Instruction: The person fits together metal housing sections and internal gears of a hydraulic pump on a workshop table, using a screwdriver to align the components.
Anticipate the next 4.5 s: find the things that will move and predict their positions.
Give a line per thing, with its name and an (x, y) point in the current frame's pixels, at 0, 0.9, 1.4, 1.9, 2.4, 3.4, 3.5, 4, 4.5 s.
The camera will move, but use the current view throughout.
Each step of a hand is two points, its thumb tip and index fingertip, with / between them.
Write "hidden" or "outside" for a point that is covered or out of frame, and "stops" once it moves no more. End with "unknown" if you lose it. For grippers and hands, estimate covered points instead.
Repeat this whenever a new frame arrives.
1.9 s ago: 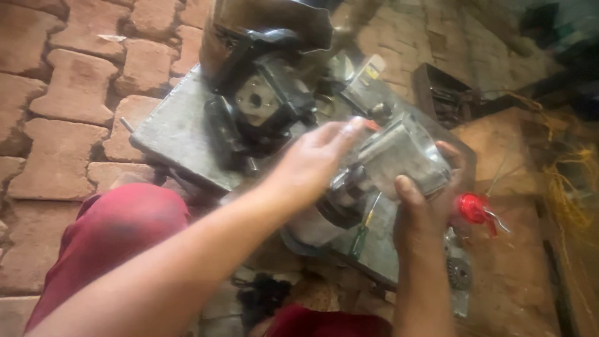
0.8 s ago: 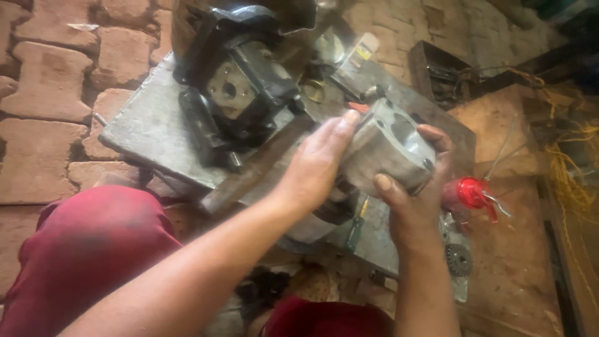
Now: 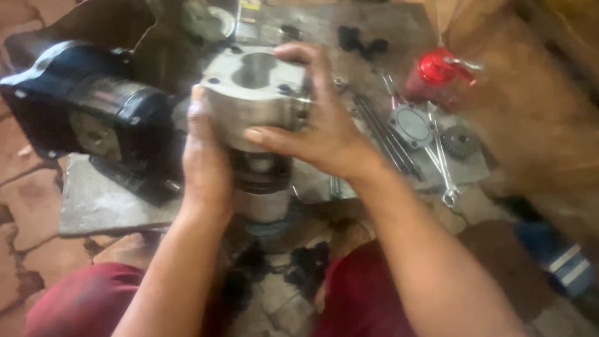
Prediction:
silver aluminium gear housing: (255, 96) (264, 89) (302, 172) (271, 148) (289, 72) (270, 94) (269, 94) (269, 96) (274, 91)
left hand: (187, 105)/(210, 84) (206, 106)/(235, 80) (320, 166)/(249, 69) (272, 142)/(202, 98) (227, 117)/(198, 28) (222, 79)/(229, 47) (222, 80)/(229, 46) (216, 77)/(231, 46) (220, 74)/(235, 44)
right hand: (254, 140)/(282, 56) (265, 137)/(291, 41) (409, 106)/(292, 80) (267, 191)/(309, 68) (267, 128)/(320, 27) (262, 139)/(280, 43) (261, 138)/(282, 44) (257, 138)/(280, 56) (263, 130)/(285, 56)

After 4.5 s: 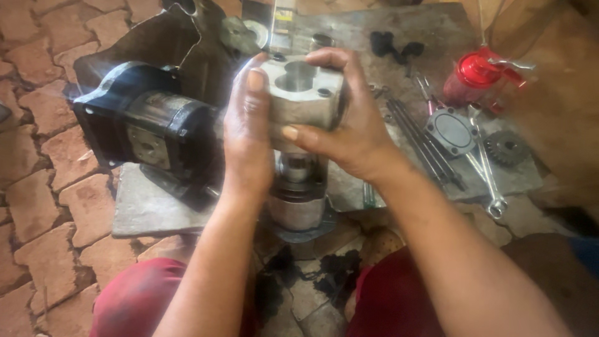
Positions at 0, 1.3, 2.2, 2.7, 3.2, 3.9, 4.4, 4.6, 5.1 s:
silver aluminium gear housing: (301, 96) (298, 98) (288, 101) (230, 147) (207, 157) (221, 137) (237, 132) stops
left hand: (251, 82)/(266, 55) (263, 91)/(277, 70) (228, 83)/(261, 55) (152, 135)/(216, 111) (127, 150)/(192, 123) (96, 176)/(167, 83) (113, 146)/(202, 92) (105, 144)/(214, 103) (148, 124)/(225, 112)
right hand: (291, 134)/(312, 63) (339, 92)/(336, 33) (299, 163)/(337, 53) (260, 200)/(295, 100) (252, 194)/(271, 113) (272, 187)/(318, 97) (285, 171)/(311, 92) (294, 166)/(313, 97) (290, 174)/(308, 103)

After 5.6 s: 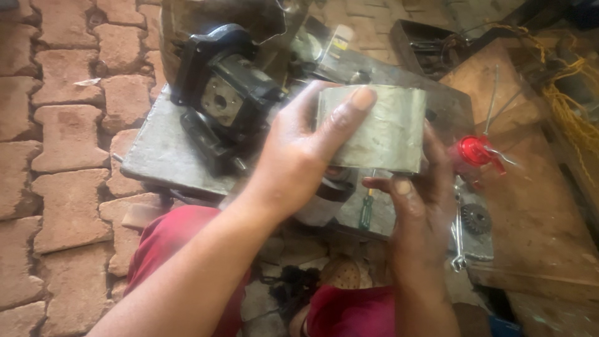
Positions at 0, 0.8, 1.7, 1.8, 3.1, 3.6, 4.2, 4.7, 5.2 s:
silver aluminium gear housing: (374, 129) (369, 141) (344, 95) (325, 83) (227, 55) (239, 53) (298, 87) (312, 92) (310, 94)
gear set with bearing blocks: (339, 168) (339, 168) (339, 168) (339, 168) (349, 142) (389, 136) (415, 168) (412, 176) (431, 182)
left hand: (362, 100)/(364, 96) (358, 115)/(359, 102) (273, 58)/(324, 68) (243, 44)/(292, 45) (114, 13)/(217, 20) (136, 14)/(242, 28) (222, 61)/(280, 60) (254, 74)/(297, 73) (254, 69)/(290, 65)
right hand: (399, 178)/(426, 122) (389, 194)/(423, 132) (419, 175)/(443, 131) (419, 182)/(442, 137) (317, 149)/(340, 132) (363, 132)/(368, 129) (407, 170)/(408, 136) (422, 176)/(396, 143) (436, 176)/(416, 146)

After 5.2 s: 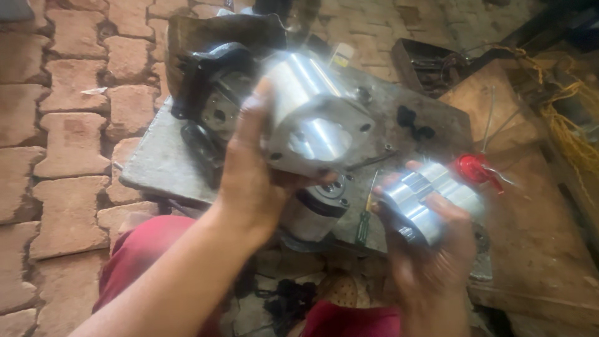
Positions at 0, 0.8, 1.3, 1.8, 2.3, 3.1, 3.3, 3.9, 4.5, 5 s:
silver aluminium gear housing: (314, 114) (327, 121) (356, 150) (399, 138) (379, 128) (346, 120) (344, 144) (320, 155) (311, 158) (319, 161)
gear set with bearing blocks: (431, 202) (365, 203) (364, 207) (386, 195) (373, 181) (357, 162) (361, 179) (359, 195) (355, 201) (396, 205)
left hand: (260, 92)/(295, 84) (310, 117)/(306, 105) (369, 173)/(338, 109) (403, 167)/(380, 88) (390, 149)/(364, 76) (341, 138)/(318, 92) (339, 180)/(330, 77) (325, 190)/(313, 107) (304, 177)/(313, 126) (295, 179)/(325, 153)
right hand: (435, 197)/(416, 165) (329, 221)/(351, 181) (332, 211)/(344, 171) (335, 180)/(364, 151) (322, 162)/(355, 129) (333, 185)/(370, 120) (342, 198)/(370, 139) (339, 212)/(381, 158) (330, 218)/(376, 161) (366, 202)/(413, 166)

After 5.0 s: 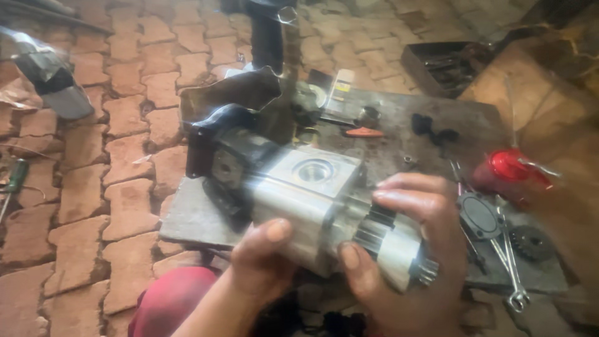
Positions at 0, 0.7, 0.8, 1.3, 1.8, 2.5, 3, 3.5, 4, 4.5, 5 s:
silver aluminium gear housing: (307, 201) (284, 206) (283, 207) (303, 221) (345, 223) (403, 224) (425, 205) (421, 213) (417, 219) (423, 222) (402, 210)
gear set with bearing blocks: (384, 239) (374, 240) (372, 239) (357, 242) (379, 233) (404, 222) (460, 209) hidden hidden hidden hidden
left hand: (279, 227)/(317, 189) (272, 239)/(320, 196) (272, 239)/(320, 198) (279, 249)/(317, 180) (305, 258)/(317, 162) (313, 214)/(331, 160) (366, 226)/(373, 183) (304, 206)/(288, 151) (310, 221)/(292, 166) (322, 230)/(302, 174) (329, 249)/(305, 183)
right hand: (344, 243)/(384, 199) (335, 251)/(374, 193) (340, 255)/(383, 175) (325, 255)/(359, 149) (384, 263)/(388, 142) (386, 253)/(409, 133) (412, 215)/(451, 172) (400, 219)/(462, 203) (397, 236)/(463, 214) (400, 234)/(466, 218) (393, 230)/(441, 202)

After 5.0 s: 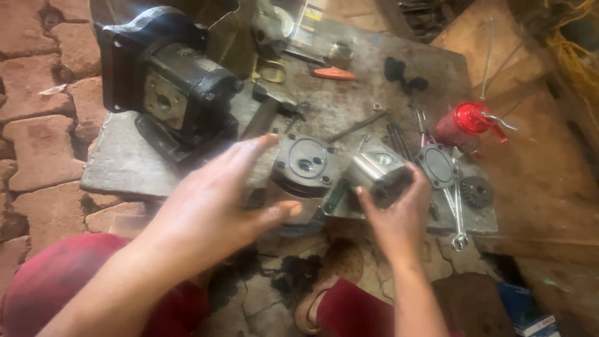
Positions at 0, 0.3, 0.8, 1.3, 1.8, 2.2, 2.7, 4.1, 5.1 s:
silver aluminium gear housing: (378, 172) (355, 138) stops
dark plate with ring seal: (305, 164) (305, 164) (303, 164) (340, 124) (382, 150) (380, 156) (381, 159) (366, 206) hidden
silver pump body with flange: (294, 204) (294, 204) (293, 204) (306, 181) (306, 192) (302, 195) (305, 197) (307, 190) (296, 187)
left hand: (295, 214)/(270, 134) (287, 216)/(268, 132) (312, 217)/(266, 126) (325, 219)/(276, 140) (322, 232)/(291, 142) (314, 240)/(303, 133) (311, 236)/(314, 136) (327, 230)/(271, 141) (319, 222)/(270, 170)
right hand: (359, 190)/(411, 164) (333, 181)/(370, 129) (289, 200)/(308, 137) (321, 147)/(354, 112) (392, 147)/(387, 129) (443, 122)/(362, 128) (436, 126)/(366, 129) (347, 220)/(380, 186) (273, 208)/(304, 163)

